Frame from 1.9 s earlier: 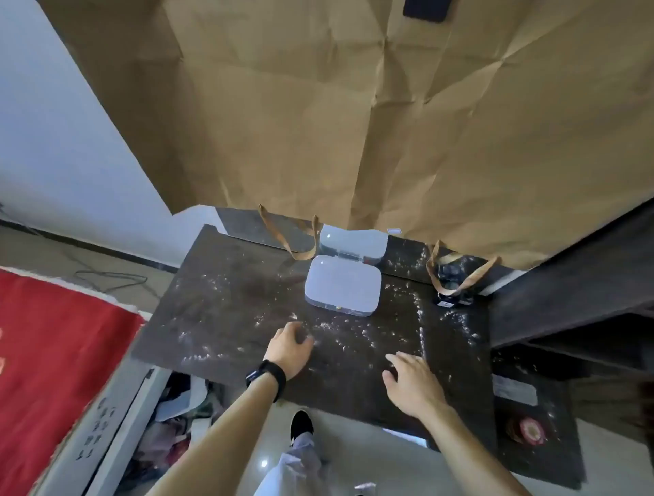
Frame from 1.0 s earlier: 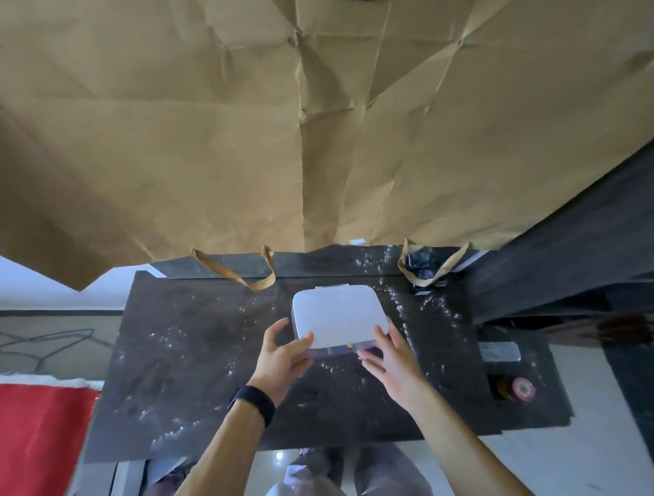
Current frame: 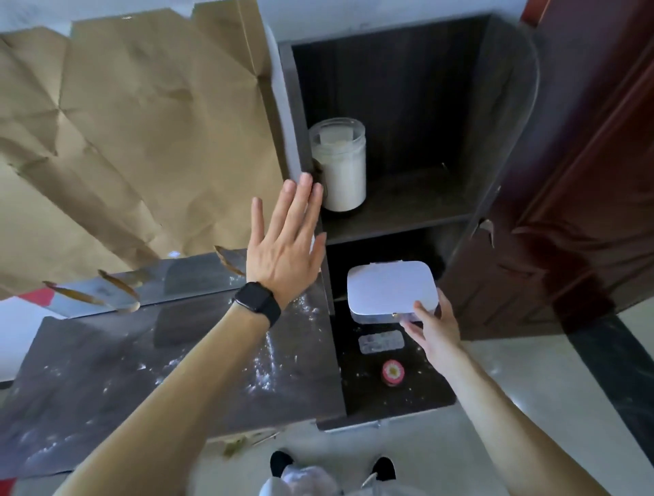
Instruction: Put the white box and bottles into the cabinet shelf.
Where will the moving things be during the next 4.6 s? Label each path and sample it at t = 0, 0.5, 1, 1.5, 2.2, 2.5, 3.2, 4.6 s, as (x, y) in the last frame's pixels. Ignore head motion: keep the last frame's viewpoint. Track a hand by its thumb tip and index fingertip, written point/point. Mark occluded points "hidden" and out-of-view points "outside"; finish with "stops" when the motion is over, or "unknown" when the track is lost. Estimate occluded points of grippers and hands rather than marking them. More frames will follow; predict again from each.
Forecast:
white rounded box: (392, 290) (369, 261) stops
small jar with pink flower lid: (392, 372) (392, 372) (392, 372) (392, 372) (402, 374) (431, 356) (386, 263) (366, 260)
flat clear plastic case: (381, 342) (381, 342) (381, 342) (381, 342) (385, 344) (382, 348) (347, 273) (344, 269)
left hand: (317, 232)/(310, 185) (321, 223)/(314, 180) (351, 253)/(327, 202) (376, 364)/(375, 332) (371, 353)/(367, 350) (380, 357)/(371, 368) (348, 281)/(350, 283) (310, 338)/(289, 337)
right hand: (413, 303)/(426, 288) (384, 265)/(393, 267) (386, 265)/(400, 265) (403, 385)/(420, 375) (393, 383)/(408, 365) (419, 365)/(437, 343) (379, 274)/(388, 247) (341, 357)/(338, 335)

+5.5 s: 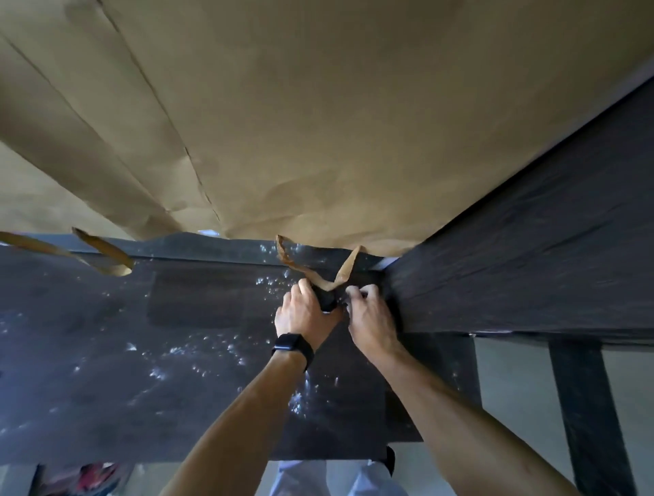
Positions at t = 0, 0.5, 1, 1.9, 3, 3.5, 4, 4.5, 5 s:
squat black bottle: (326, 298) (318, 414) (531, 393) (546, 303) stops
small glass bottle with dark cap: (355, 297) (385, 409) (558, 443) (593, 447) (560, 408) (514, 316) (530, 326) (526, 306) (528, 306)
left hand: (341, 306)/(310, 292) (337, 413)/(304, 411) (561, 407)/(514, 384) (575, 389)/(559, 361) (541, 406)/(560, 359) (524, 366)/(544, 312) (525, 359)/(545, 312) (509, 355)/(549, 313) (507, 364)/(545, 313)
right hand: (353, 311)/(350, 296) (383, 423)/(376, 406) (559, 451)/(552, 436) (595, 458)/(590, 439) (574, 424)/(566, 397) (524, 334)/(530, 317) (512, 370)/(535, 332) (518, 351)/(528, 310) (531, 365)/(531, 316)

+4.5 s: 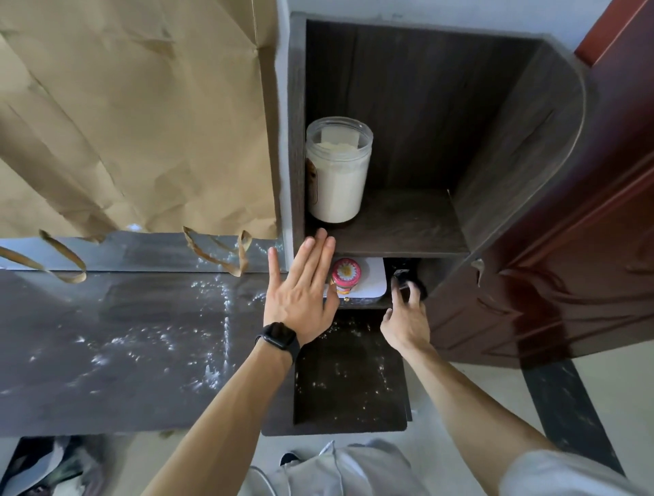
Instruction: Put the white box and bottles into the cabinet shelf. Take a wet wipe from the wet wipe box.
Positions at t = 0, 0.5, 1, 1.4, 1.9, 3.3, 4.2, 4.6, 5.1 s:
left hand: (333, 285)/(324, 237) (330, 291)/(325, 239) (382, 367)/(390, 329) outside outside outside outside outside outside
right hand: (391, 315)/(395, 281) (398, 322)/(395, 284) (455, 394)/(452, 371) outside unknown

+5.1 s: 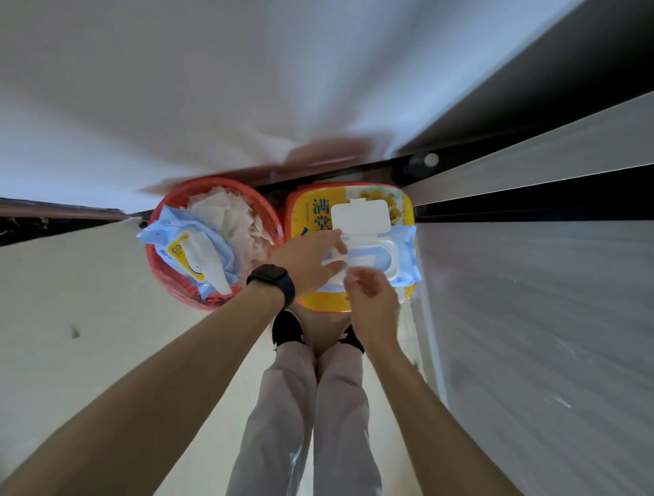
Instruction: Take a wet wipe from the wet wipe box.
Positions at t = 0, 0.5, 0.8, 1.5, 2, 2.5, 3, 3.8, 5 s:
blue wet wipe pack with flip lid: (366, 258) (361, 257) (360, 259) (361, 259) (369, 263) (376, 262) (381, 266) (370, 266) hidden
white wet wipe: hidden hidden hidden (381, 262) (485, 338) (506, 371) (484, 373) (456, 363) hidden
left hand: (342, 258)/(346, 248) (334, 268)/(344, 240) (337, 284)/(349, 255) (350, 276)/(343, 248) (352, 286)/(341, 247) (360, 301)/(382, 262) (366, 290)/(378, 257) (371, 313)/(376, 281) unknown
right hand: (350, 275)/(349, 270) (374, 267)/(371, 269) (376, 266)/(374, 263) (385, 260)/(381, 265) (545, 355)/(531, 357) (555, 373)/(546, 375) (518, 367)/(513, 370) (493, 353)/(490, 357) unknown

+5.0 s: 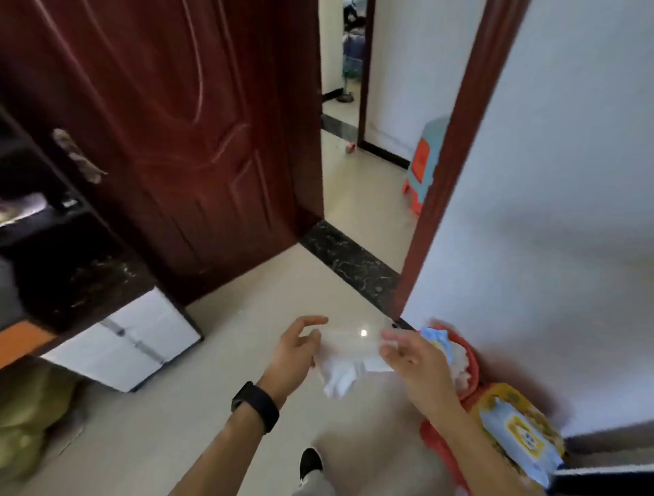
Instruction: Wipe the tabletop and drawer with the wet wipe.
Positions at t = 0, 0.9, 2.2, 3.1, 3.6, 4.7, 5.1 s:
white wet wipe: (349, 358) outside outside outside outside outside outside
left hand: (316, 332)/(329, 326) outside outside outside outside outside outside
right hand: (380, 350)/(380, 338) outside outside outside outside outside outside

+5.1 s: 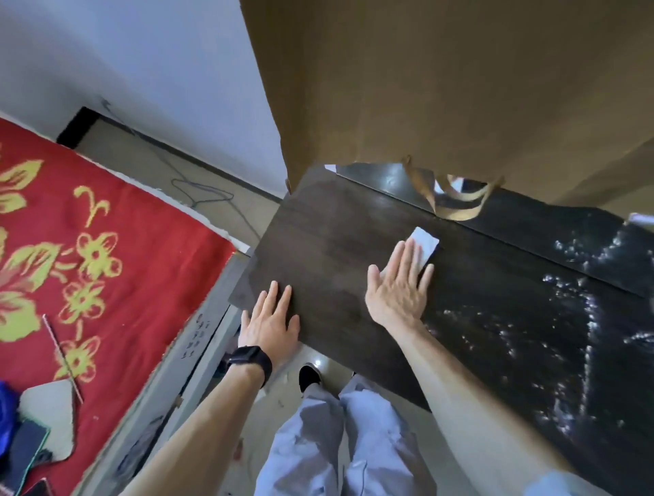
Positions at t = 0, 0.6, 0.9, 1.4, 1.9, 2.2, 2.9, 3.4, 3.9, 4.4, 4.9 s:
white wet wipe: (420, 250) (415, 307) (354, 317) (371, 283) (405, 215) (496, 283) (377, 259) (377, 299) (278, 286) (405, 315) (541, 416)
left hand: (295, 311)/(286, 282) (276, 327)/(276, 294) (269, 328)/(272, 298) (298, 297)/(302, 274) (343, 275)/(345, 246) (342, 276)/(346, 248) (244, 319)/(242, 287) (216, 336)/(222, 296) (232, 315)/(235, 285) (299, 331)/(304, 301) (352, 368)/(357, 339)
right hand: (377, 269)/(408, 247) (364, 316)/(400, 305) (322, 345)/(346, 317) (341, 307)/(361, 280) (381, 233)/(393, 211) (450, 276)/(485, 273) (337, 272)/(368, 254) (343, 320)/(371, 298) (265, 320)/(271, 289) (367, 329)/(396, 310) (490, 406)/(535, 406)

